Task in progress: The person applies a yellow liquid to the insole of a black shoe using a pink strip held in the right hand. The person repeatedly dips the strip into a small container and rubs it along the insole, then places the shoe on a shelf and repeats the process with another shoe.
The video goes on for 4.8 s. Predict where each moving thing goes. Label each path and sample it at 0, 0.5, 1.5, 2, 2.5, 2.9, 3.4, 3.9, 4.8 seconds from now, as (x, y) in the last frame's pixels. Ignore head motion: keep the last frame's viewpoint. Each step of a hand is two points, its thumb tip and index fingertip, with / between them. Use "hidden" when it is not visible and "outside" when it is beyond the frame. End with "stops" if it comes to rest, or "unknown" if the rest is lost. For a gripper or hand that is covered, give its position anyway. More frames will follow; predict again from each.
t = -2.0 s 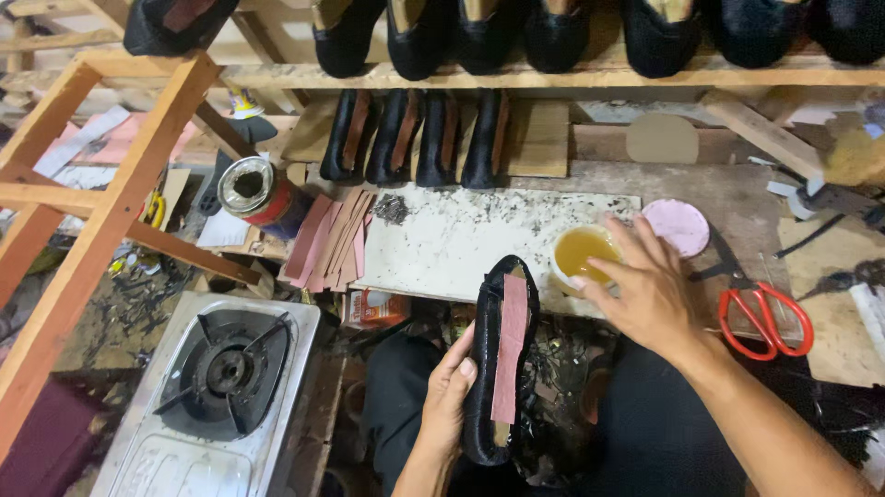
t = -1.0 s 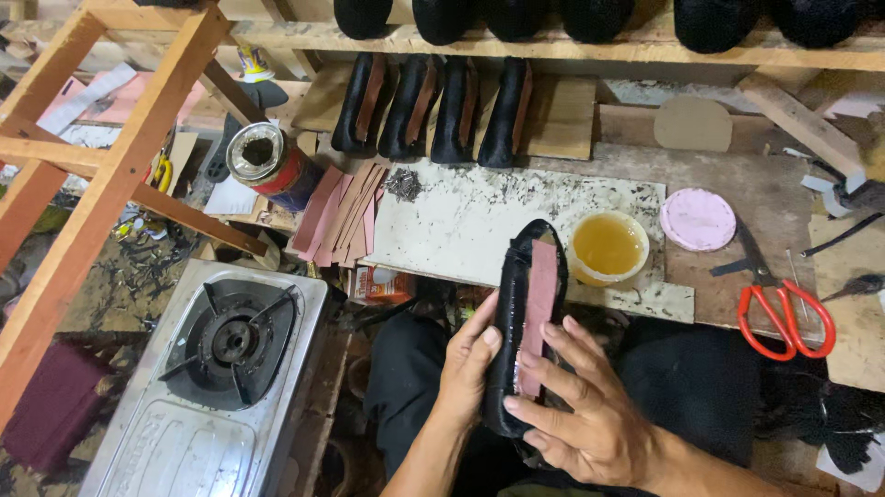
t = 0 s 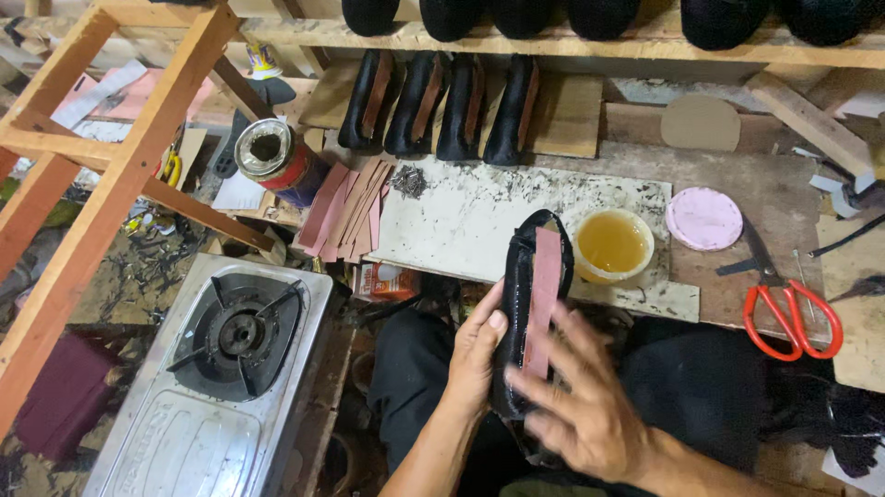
black shoe on wooden last with pink sole strip: (532, 318) (531, 334) (524, 347) (543, 380) (496, 329) (463, 314) (489, 363) (509, 351) (536, 358)
left hand: (502, 314)/(512, 280) (495, 314)/(520, 289) (485, 348)/(499, 301) (506, 407)/(526, 340) (472, 363)/(462, 289) (413, 304)/(466, 291) (440, 344)/(497, 318) (477, 335)/(508, 295) (498, 355)/(533, 305)
right hand: (529, 418)/(508, 371) (526, 429)/(500, 405) (530, 413)/(505, 380) (573, 366)/(559, 334) (555, 415)/(554, 328) (560, 396)/(588, 301) (598, 275)/(616, 238) (584, 322)/(573, 306) (580, 324)/(569, 303)

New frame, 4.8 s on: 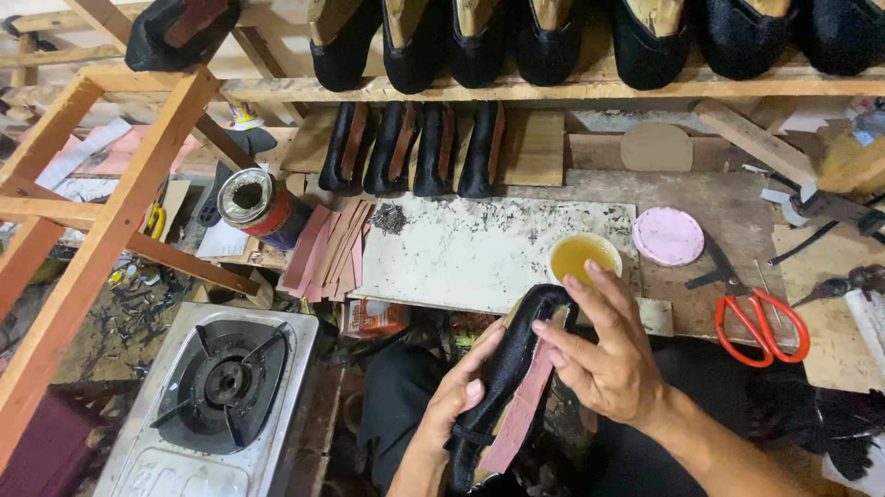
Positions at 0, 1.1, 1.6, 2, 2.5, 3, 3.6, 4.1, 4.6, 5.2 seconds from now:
black shoe on wooden last with pink sole strip: (512, 387) (522, 375) (514, 377) (513, 376) (512, 381) (507, 386) (507, 386) (495, 386) (484, 384) (503, 379)
left hand: (473, 387)/(506, 334) (482, 380)/(508, 324) (482, 394)/(501, 330) (482, 393)/(496, 332) (478, 402)/(494, 339) (474, 403)/(491, 343) (472, 401)/(489, 345) (460, 389)/(487, 339) (448, 383)/(466, 335) (472, 381)/(484, 327)
right hand: (549, 350)/(537, 330) (560, 339)/(553, 291) (552, 343)/(542, 307) (566, 326)/(559, 296) (555, 332)/(550, 303) (546, 334)/(543, 309) (540, 340)/(534, 313) (537, 350)/(530, 330) (576, 294)/(590, 273) (528, 363)/(512, 337)

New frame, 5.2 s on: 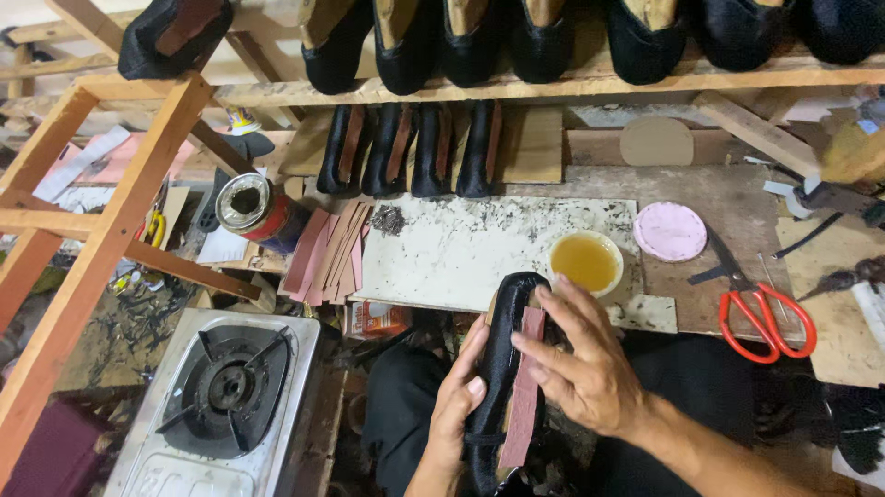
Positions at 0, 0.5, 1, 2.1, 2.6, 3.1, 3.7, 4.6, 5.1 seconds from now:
black shoe on wooden last with pink sole strip: (509, 382) (492, 376) (469, 382) (485, 364) (482, 367) (467, 374) (489, 357) (486, 367) (491, 378)
left hand: (477, 386)/(488, 329) (463, 374)/(470, 327) (433, 381)/(447, 330) (451, 375)/(461, 316) (452, 372)/(462, 317) (426, 370)/(453, 325) (451, 354)/(474, 315) (453, 359)/(478, 316) (453, 359)/(487, 324)
right hand: (533, 366)/(516, 339) (505, 419)/(493, 394) (572, 300)/(585, 274) (495, 428)/(479, 400) (482, 432)/(466, 402) (556, 313)/(571, 273) (479, 458)/(456, 408) (481, 437)/(461, 399) (484, 466)/(461, 439)

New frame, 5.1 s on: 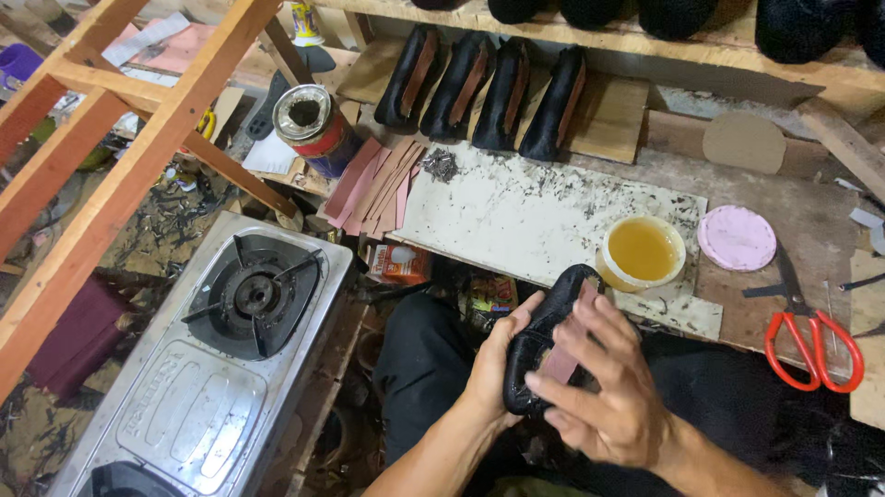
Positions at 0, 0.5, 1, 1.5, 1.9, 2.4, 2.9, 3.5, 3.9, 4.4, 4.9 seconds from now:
black shoe on wooden last with pink sole strip: (550, 341) (547, 356) (552, 350) (554, 347) (540, 355) (525, 383) (547, 352) (523, 352) (549, 370) (566, 381) (567, 375)
left hand: (519, 313)/(553, 289) (512, 320)/(551, 317) (521, 322)/(551, 300) (529, 338)/(541, 292) (500, 321)/(538, 311) (492, 330)/(539, 335) (523, 391)/(524, 349) (496, 351)/(492, 289) (529, 380)/(539, 299) (559, 406)/(567, 311) (548, 381)/(560, 304)
right hand: (545, 419)/(527, 389) (531, 428)/(516, 402) (545, 432)/(527, 406) (557, 394)/(543, 365) (538, 427)/(524, 393) (579, 417)/(552, 336) (577, 407)/(581, 296) (626, 301)/(656, 261) (618, 324)/(616, 304) (601, 350)/(586, 302) (593, 346)/(582, 313)

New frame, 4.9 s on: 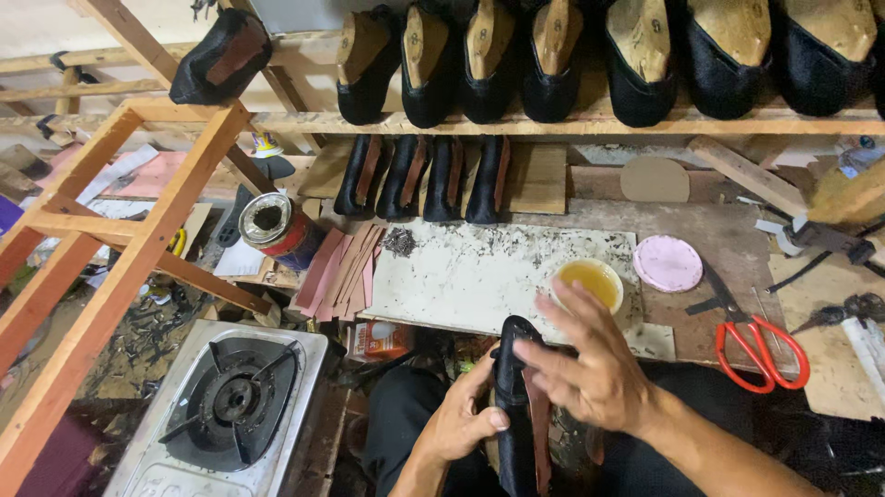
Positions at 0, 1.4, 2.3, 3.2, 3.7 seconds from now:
black shoe on wooden last with pink sole strip: (523, 407) (502, 396) (522, 398) (509, 400) (512, 381)
left hand: (501, 414)/(510, 343) (460, 401)/(493, 378) (486, 411)/(502, 377) (468, 421)/(488, 390) (483, 401)/(500, 373)
right hand: (534, 373)/(518, 345) (545, 335)/(541, 271) (563, 371)/(544, 327) (594, 324)/(594, 326) (523, 459)/(504, 428)

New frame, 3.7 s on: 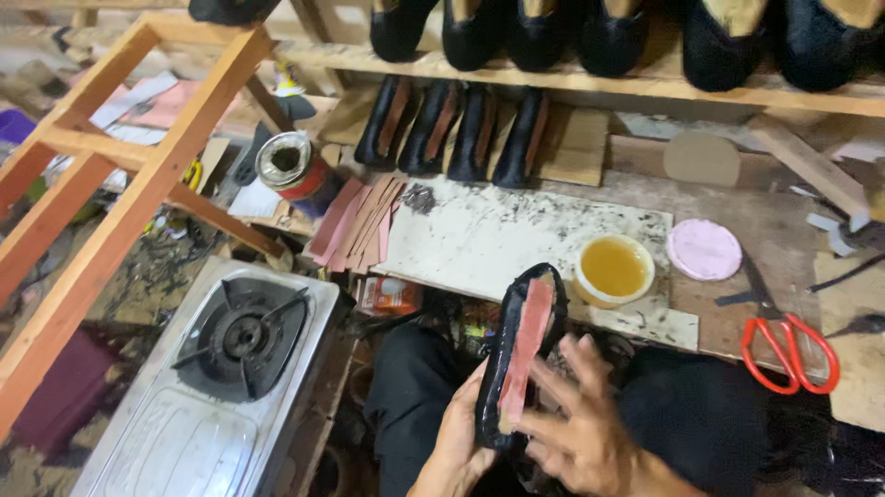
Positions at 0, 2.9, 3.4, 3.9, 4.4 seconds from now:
black shoe on wooden last with pink sole strip: (523, 356) outside outside stops
black shoe on wooden last with pink sole strip: (401, 26) (401, 26) outside (433, 198) (462, 389)
left hand: (491, 374)/(511, 347) outside outside (397, 196)/(415, 172) (427, 373)/(449, 345)

